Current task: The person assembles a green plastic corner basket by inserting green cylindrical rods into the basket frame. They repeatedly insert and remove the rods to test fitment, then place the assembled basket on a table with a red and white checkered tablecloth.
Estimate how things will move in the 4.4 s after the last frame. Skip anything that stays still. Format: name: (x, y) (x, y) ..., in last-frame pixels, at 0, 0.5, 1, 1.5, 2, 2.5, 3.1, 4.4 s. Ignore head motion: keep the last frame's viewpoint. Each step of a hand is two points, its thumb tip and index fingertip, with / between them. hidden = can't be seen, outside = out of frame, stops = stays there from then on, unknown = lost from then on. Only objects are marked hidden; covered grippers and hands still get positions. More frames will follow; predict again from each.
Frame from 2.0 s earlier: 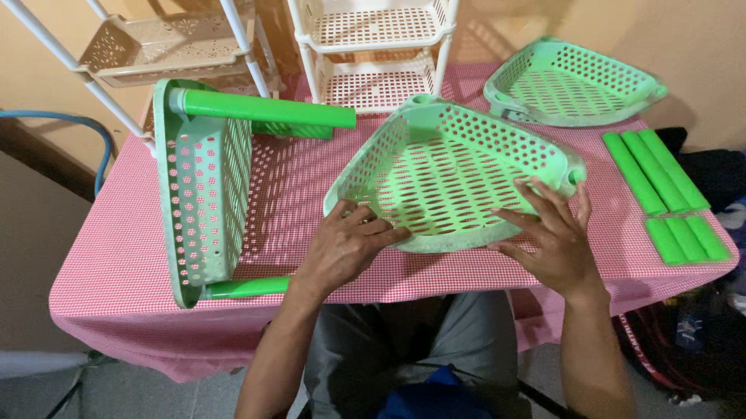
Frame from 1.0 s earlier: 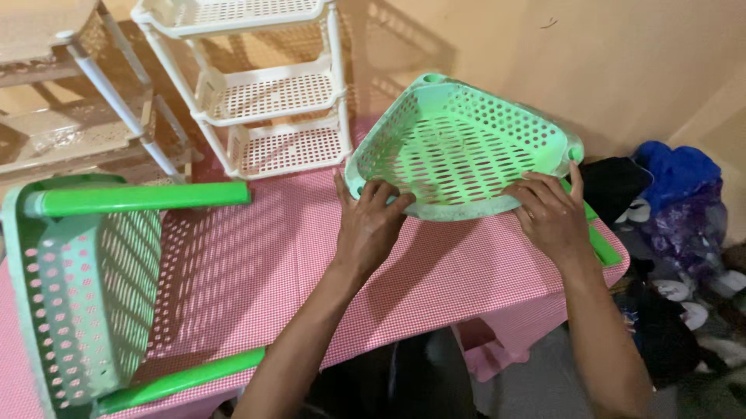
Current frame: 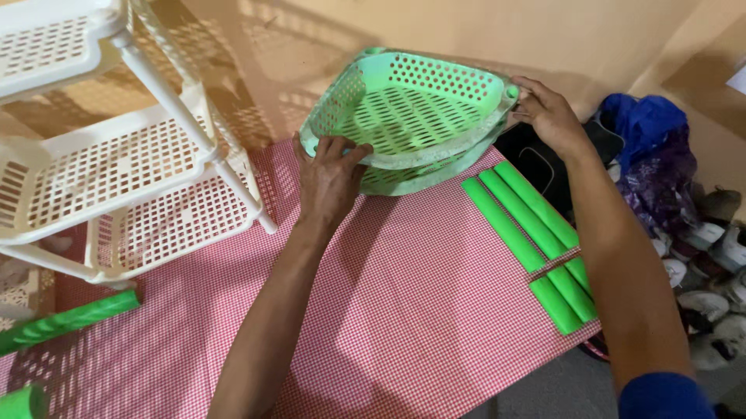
green perforated corner basket: (410, 112) (411, 119) (410, 125) (411, 125) (407, 127) (397, 137) stops
left hand: (360, 170)/(368, 150) (366, 180)/(360, 147) (354, 182)/(314, 135) (350, 183)/(312, 137) (355, 197)/(308, 130) (387, 210)/(336, 148) outside outside
right hand: (520, 94)/(513, 79) (509, 98)/(514, 86) (504, 103)/(509, 90) (502, 105)/(506, 92) (490, 109)/(502, 87) (428, 194)/(445, 144) outside/(159, 406) outside

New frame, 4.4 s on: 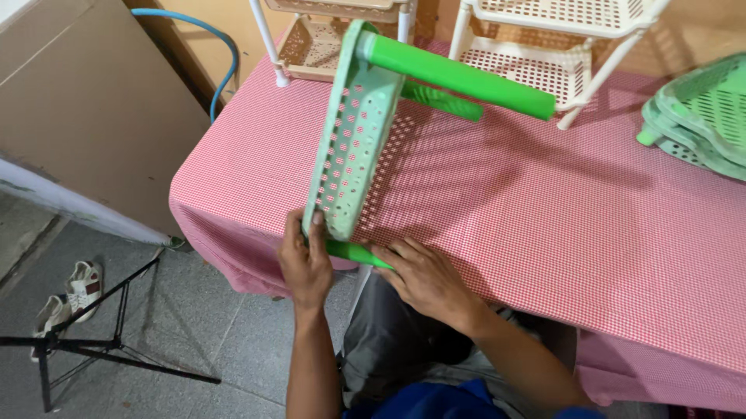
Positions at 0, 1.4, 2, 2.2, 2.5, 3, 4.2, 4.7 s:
green corner basket with rod legs: (356, 137) (480, 156) (478, 161) (480, 162) (479, 163) (467, 159) (487, 160) (505, 156)
long green plastic rod: (373, 256) (475, 274) (478, 282) (476, 282) (474, 283) (514, 269) (524, 270) (542, 279)
left hand: (320, 215)/(324, 214) (433, 270)/(435, 243) (438, 275)/(435, 252) (436, 276)/(434, 253) (434, 280)/(433, 254) (425, 278)/(424, 247) (423, 273)/(427, 235) (465, 297)/(452, 246)
right hand: (378, 275)/(376, 246) (487, 286)/(476, 257) (491, 289)/(480, 262) (489, 289)/(480, 264) (488, 293)/(477, 265) (512, 283)/(508, 244) (523, 286)/(524, 253) (539, 297)/(542, 260)

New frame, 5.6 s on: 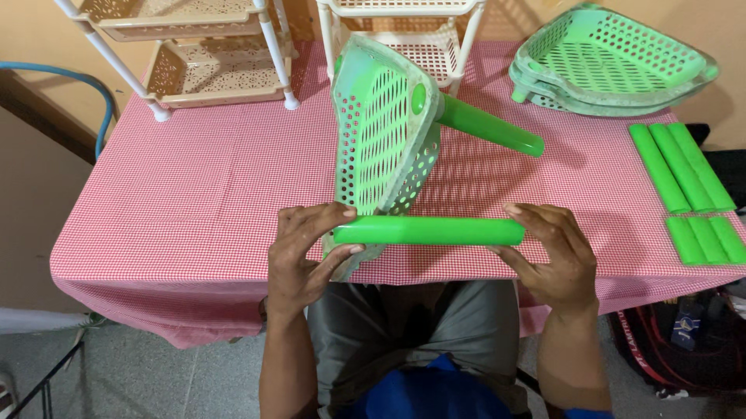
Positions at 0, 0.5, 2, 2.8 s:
long green plastic rod: (429, 230) (429, 222) (432, 206) (426, 211)
left hand: (361, 250)/(349, 213) (365, 240)/(346, 198) (358, 225)/(337, 187) (346, 198)/(336, 179)
right hand: (490, 246)/(512, 214) (505, 240)/(522, 218) (518, 223)/(523, 185) (516, 242)/(510, 218)

